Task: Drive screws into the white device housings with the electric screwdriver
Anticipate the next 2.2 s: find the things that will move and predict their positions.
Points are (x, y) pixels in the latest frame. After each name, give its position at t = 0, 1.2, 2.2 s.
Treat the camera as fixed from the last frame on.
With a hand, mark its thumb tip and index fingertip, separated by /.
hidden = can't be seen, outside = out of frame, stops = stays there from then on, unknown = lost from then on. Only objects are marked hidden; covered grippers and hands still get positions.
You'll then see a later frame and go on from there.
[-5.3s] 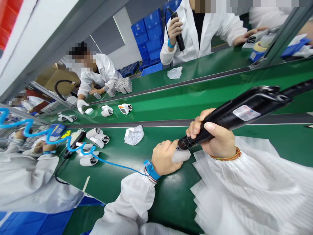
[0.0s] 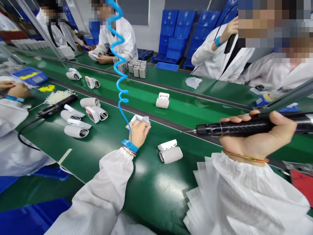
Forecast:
black electric screwdriver: (254, 125) (259, 135) (267, 130)
white device housing with grey cuff: (170, 152) (176, 153) (180, 158)
left hand: (150, 127)/(148, 129) (181, 154)/(178, 137) (181, 166)/(181, 145)
right hand: (273, 115)/(256, 116) (259, 131)/(245, 122) (228, 135)/(221, 123)

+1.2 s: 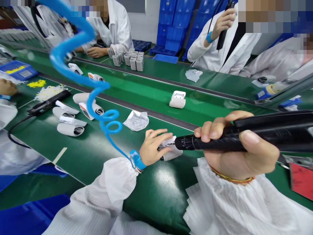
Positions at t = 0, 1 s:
black electric screwdriver: (249, 134) (258, 129)
white device housing with grey cuff: (171, 149) (176, 154)
left hand: (174, 151)/(172, 134) (176, 161)/(175, 141)
right hand: (249, 131)/(236, 120) (217, 134)/(212, 121)

